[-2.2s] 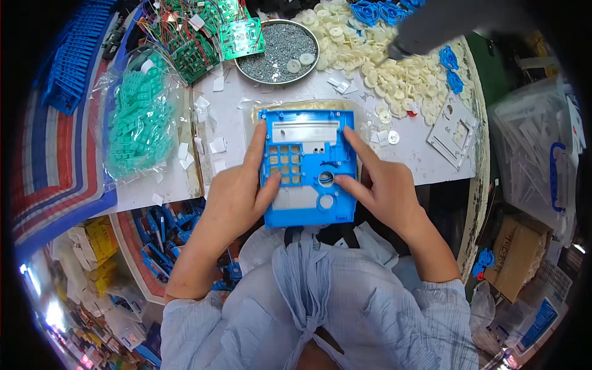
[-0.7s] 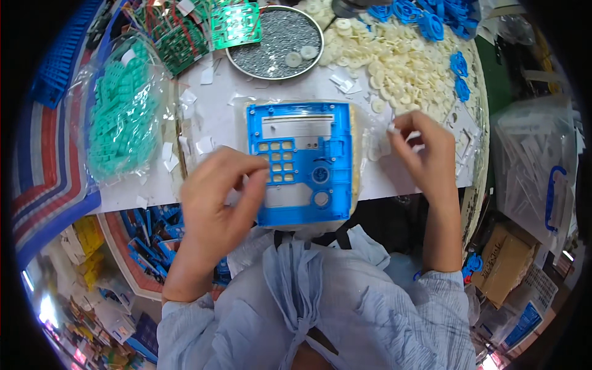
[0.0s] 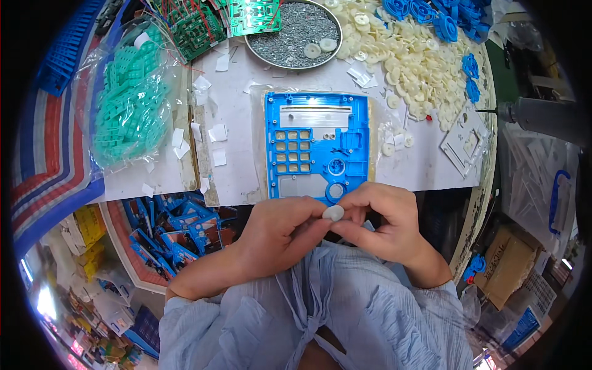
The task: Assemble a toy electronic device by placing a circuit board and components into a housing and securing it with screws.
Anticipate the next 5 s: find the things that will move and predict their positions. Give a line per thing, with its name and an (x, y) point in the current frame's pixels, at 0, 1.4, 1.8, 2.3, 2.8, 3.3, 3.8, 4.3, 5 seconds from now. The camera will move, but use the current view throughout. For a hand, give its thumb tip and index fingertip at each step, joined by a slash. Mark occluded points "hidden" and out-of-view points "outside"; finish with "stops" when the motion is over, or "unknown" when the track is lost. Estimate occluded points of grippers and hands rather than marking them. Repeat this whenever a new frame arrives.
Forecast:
small white plastic disc: (333, 213) (323, 176) (318, 179) (312, 209) (328, 207) (338, 169) stops
gray electric screwdriver: (546, 117) (546, 117) (546, 117) (546, 117) (546, 117) (546, 117) (546, 117) (546, 117) (465, 21)
left hand: (328, 227)/(329, 216) (301, 180)/(310, 169) (300, 184)/(306, 173) (304, 208)/(299, 214) (321, 221)/(313, 217) (299, 188)/(324, 170) (305, 193)/(328, 176) (311, 188)/(331, 172) (307, 27)/(301, 24)
right hand: (333, 230)/(339, 208) (344, 186)/(349, 175) (332, 186)/(335, 176) (325, 212)/(323, 204) (336, 215)/(344, 209) (345, 171)/(358, 177) (348, 172)/(356, 169) (390, 160)/(403, 171) unknown

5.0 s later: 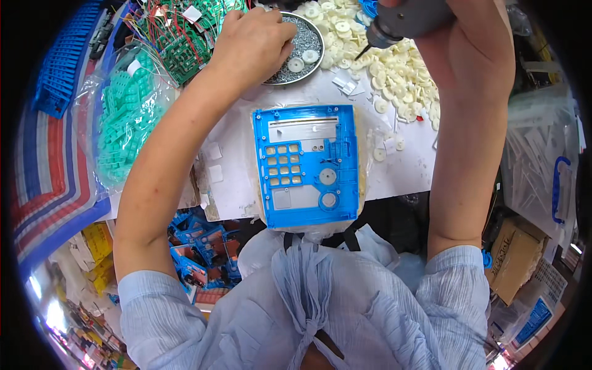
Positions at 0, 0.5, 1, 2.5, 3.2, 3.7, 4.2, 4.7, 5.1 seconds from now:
gray electric screwdriver: (426, 14) (497, 154) (489, 227) (520, 102) outside stops
green rubber keypad: hidden hidden hidden hidden (290, 262) (285, 181) (283, 167) stops
left hand: (288, 41)/(282, 38) (329, 169)/(317, 168) (329, 203)/(332, 196) (118, 98)/(112, 90) (294, 226)/(316, 225) (246, 193)/(244, 182) (267, 203)/(271, 189) (269, 215)/(281, 180) (266, 218)/(282, 183)

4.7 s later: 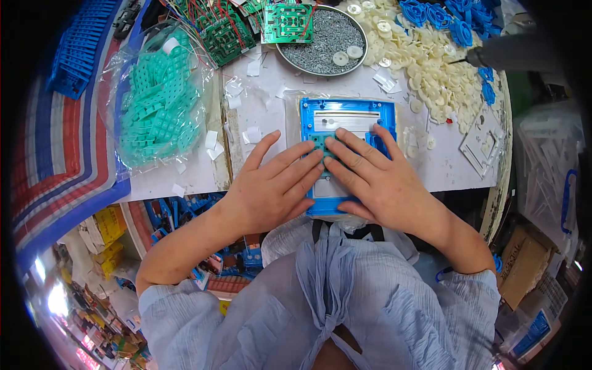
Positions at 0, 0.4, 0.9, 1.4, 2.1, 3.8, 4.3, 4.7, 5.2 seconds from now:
gray electric screwdriver: (523, 54) (523, 54) (535, 87) hidden hidden hidden hidden hidden hidden
brown and green wired circuit board: hidden hidden hidden hidden (252, 3) (272, 57) (466, 96) (446, 134) (428, 165)
brown and green wired circuit board: (288, 23) (288, 23) (288, 23) (288, 23) (288, 23) hidden (308, 20) (313, 21) (207, 0)
left hand: (304, 204)/(321, 169) (301, 206)/(321, 172) (316, 50)/(318, 44) (233, 19)/(222, 19) outside/(219, 0) (293, 143)/(266, 136) (292, 35)/(277, 21) (312, 19)/(309, 5) (179, 15)/(163, 25)

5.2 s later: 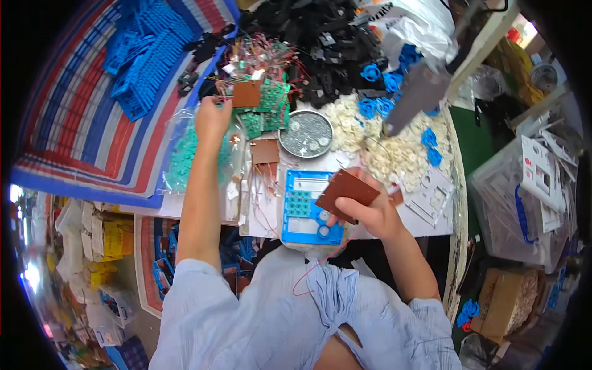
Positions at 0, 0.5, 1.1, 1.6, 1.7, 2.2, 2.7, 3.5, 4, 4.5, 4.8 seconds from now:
brown and green wired circuit board: (348, 196) (307, 208) (302, 210) (274, 198) (274, 193) (281, 193) (271, 188) (285, 204) (305, 249) (326, 222) (332, 222)
left hand: (229, 99)/(217, 100) (292, 211)/(293, 202) (230, 208)/(236, 200) (271, 211)/(276, 196) (269, 204)/(274, 191) (273, 202)/(282, 188) (268, 198)/(271, 181) (277, 210)/(285, 193) (293, 256)/(295, 250) (278, 202)/(285, 186) (250, 205)/(260, 199)
right hand: (339, 202)/(333, 181) (306, 218)/(300, 202) (304, 220)/(297, 210) (300, 219)/(291, 216) (311, 216)/(303, 214) (312, 188)/(312, 195) (326, 187)/(314, 191) (313, 193)/(302, 188) (419, 252)/(428, 239) (348, 231)/(348, 230) (350, 227)/(344, 209)

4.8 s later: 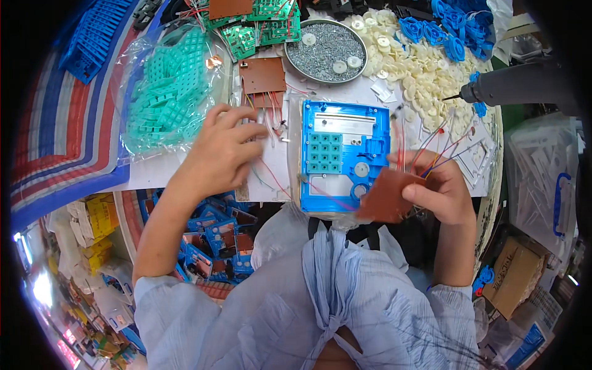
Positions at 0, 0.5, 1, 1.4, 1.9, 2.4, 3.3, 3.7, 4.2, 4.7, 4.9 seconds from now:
gray electric screwdriver: (520, 84) (520, 84) (520, 84) (520, 84) (520, 84) (520, 84) (493, 81) (509, 169) (517, 151) (493, 136) (469, 134)
brown and green wired circuit board: (390, 196) (362, 189) (335, 157) (333, 153) stops
left hand: (245, 159)/(259, 148) (341, 244)/(363, 203) (303, 248)/(311, 206) (314, 212)/(324, 175) (312, 215)/(321, 175) (320, 126)/(326, 108) (354, 122)/(356, 116) (354, 170)/(355, 161) (332, 44)/(331, 36) (331, 40)/(321, 39) (335, 39)/(323, 41)
right hand: (406, 197)/(392, 166) (371, 179)/(358, 152) (345, 147)/(332, 129) (350, 136)/(342, 109) (334, 215)/(337, 161) (333, 217)/(338, 169) (464, 89)/(433, 45) (501, 202)/(471, 129) (520, 165)/(494, 113) (430, 145)/(412, 94) (388, 143)/(383, 106)

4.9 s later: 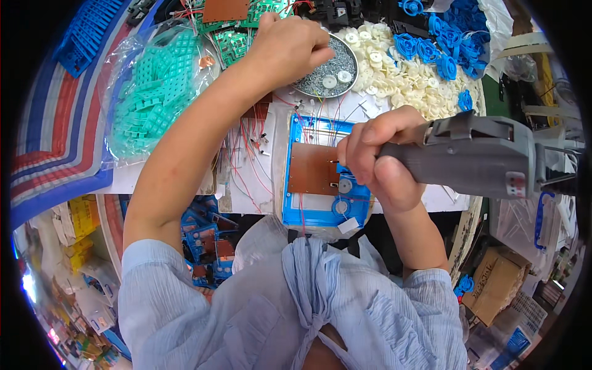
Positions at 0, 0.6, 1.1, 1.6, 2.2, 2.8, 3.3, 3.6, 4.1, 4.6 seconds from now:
gray electric screwdriver: (453, 162) (471, 167) (466, 221) (466, 208) (412, 141) (444, 210) (420, 211) (430, 175) (482, 78) (484, 88)
left hand: (326, 51)/(313, 53) (311, 181)/(303, 176) (314, 199)/(315, 190) (299, 198)/(289, 194) (276, 186)/(262, 189) (305, 192)/(300, 186) (307, 214)/(304, 181) (297, 203)/(303, 176) (331, 232)/(341, 222) (313, 224)/(319, 215)
right hand: (372, 170)/(370, 131) (369, 183)/(373, 141) (422, 285)/(403, 211) (408, 259)/(389, 183) (291, 156)/(301, 130) (366, 266)/(345, 192) (312, 232)/(325, 196) (320, 203)/(322, 175) (463, 100)/(480, 61) (341, 215)/(338, 204)

